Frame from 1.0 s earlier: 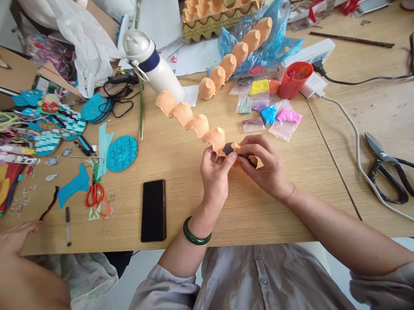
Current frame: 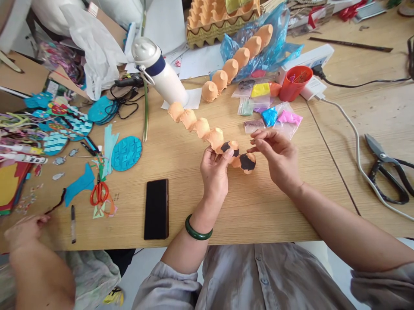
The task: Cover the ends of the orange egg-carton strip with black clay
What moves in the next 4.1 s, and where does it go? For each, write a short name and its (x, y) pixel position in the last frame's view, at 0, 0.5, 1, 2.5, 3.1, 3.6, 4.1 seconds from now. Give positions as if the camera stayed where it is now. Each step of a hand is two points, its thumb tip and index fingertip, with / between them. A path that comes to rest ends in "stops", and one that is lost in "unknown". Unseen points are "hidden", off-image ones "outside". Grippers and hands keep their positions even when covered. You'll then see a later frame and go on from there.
orange egg-carton strip with black clay: (209, 133) (219, 128) (227, 125) (231, 123) (230, 123) (233, 121) (231, 119)
left hand: (234, 146)/(223, 142) (239, 149)/(229, 142) (244, 153)/(235, 140) (245, 155)/(239, 137) (248, 158)/(236, 141) (246, 161)/(237, 139) (240, 158)/(236, 139)
right hand: (253, 140)/(256, 142) (260, 145)/(259, 142) (245, 147)/(247, 157) (245, 145)/(247, 155) unknown

